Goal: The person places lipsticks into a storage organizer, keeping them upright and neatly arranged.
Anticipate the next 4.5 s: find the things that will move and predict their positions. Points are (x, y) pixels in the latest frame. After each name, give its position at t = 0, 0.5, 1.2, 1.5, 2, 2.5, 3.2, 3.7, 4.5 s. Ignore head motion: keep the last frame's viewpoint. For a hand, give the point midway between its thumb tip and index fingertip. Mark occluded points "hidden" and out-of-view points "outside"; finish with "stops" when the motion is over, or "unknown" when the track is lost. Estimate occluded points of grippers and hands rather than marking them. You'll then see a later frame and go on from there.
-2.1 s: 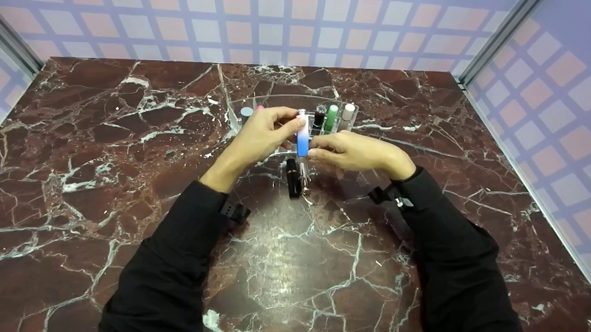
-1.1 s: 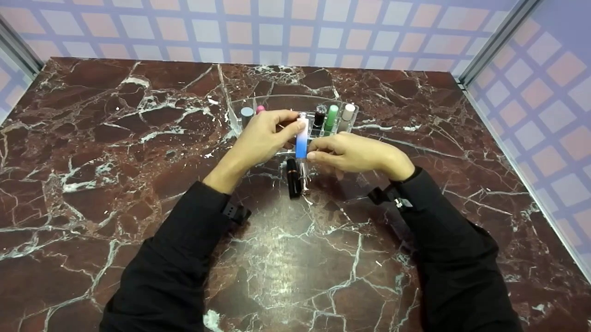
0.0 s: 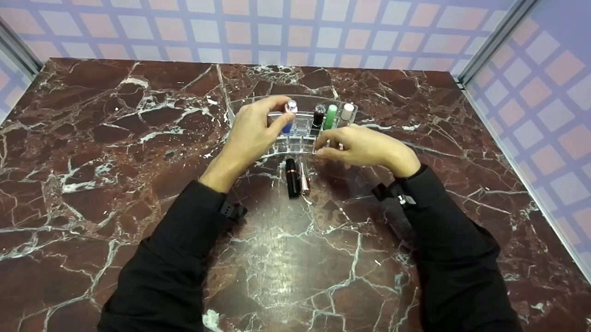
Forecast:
pink and blue gradient lipstick: (289, 118) (279, 116) (274, 121) stops
left hand: (290, 107) (277, 105) (272, 110) (272, 109) (268, 107) (264, 105) (251, 106) (243, 115) (245, 142)
right hand: (314, 150) (327, 151) (331, 152) stops

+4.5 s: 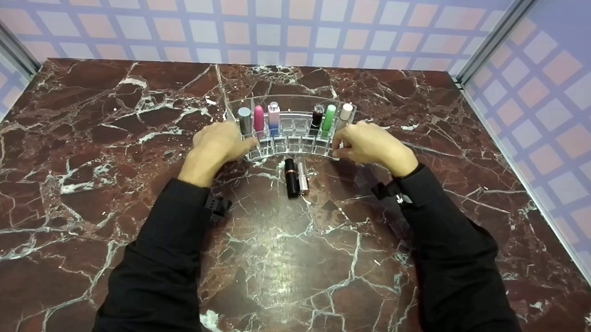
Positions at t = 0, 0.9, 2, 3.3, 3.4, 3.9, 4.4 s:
right hand: (331, 151) (333, 151) (333, 152) (305, 166) (306, 166) (314, 171) (316, 175)

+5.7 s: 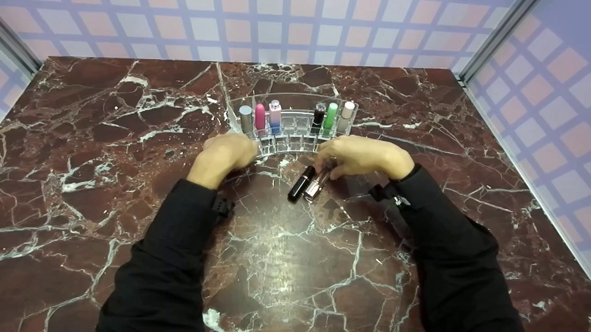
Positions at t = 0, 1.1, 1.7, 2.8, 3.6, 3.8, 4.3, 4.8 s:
rose gold lipstick with clear cap: (318, 184) (320, 181) (319, 178) (303, 153) (300, 138) stops
left hand: (245, 149) (245, 148) (250, 144) (288, 161) (283, 150) (285, 148) (289, 152) (291, 155)
right hand: (322, 173) (324, 169) (324, 168) (313, 150) (306, 132) (304, 124) (304, 120) (301, 119)

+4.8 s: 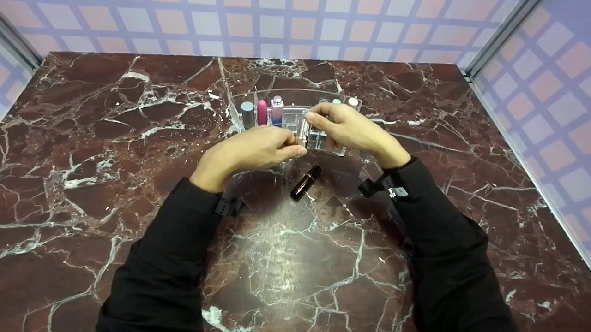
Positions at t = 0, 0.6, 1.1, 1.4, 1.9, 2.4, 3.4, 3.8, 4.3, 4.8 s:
rose gold lipstick with clear cap: (304, 131) (305, 132) (304, 137) (305, 134) (307, 113) (311, 106) (308, 107) (307, 113) stops
left hand: (293, 152) (296, 153) (297, 157) (295, 155) (270, 146) (253, 142) (244, 145) (243, 142) (243, 146) (242, 148)
right hand: (303, 115) (302, 117) (299, 121) (301, 117) (307, 99) stops

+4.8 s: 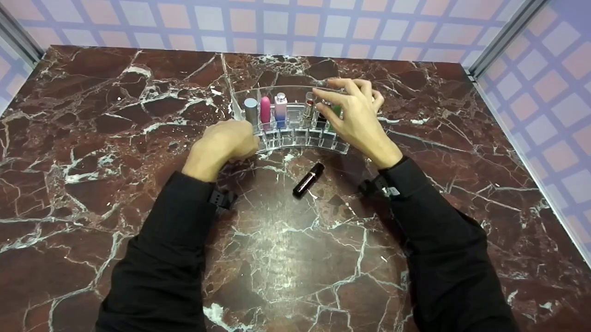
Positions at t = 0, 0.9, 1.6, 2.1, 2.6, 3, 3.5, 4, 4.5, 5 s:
left hand: (245, 145) (246, 144) (245, 144) (246, 144) (246, 144) (244, 145) (248, 141) (247, 141) (252, 138) (291, 152)
right hand: (312, 95) (316, 96) (361, 87) (345, 134) (343, 145) stops

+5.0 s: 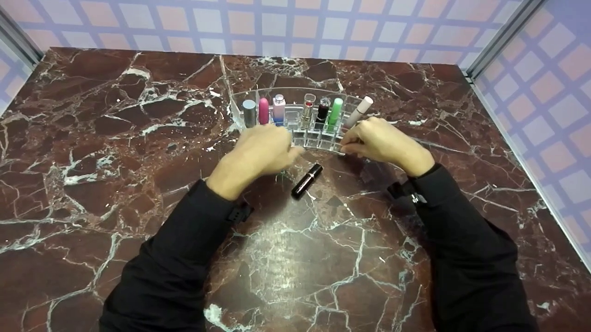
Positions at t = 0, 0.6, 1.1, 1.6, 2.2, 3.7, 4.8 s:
black lipstick with gold band: (307, 181) (307, 181) (311, 178) (313, 172) hidden (301, 156) (310, 131)
left hand: (290, 153) (312, 168) (312, 173) (304, 170) (294, 164) (308, 137) (310, 108)
right hand: (339, 146) (339, 146) (339, 146) (339, 146) (340, 146) (337, 144) (320, 147)

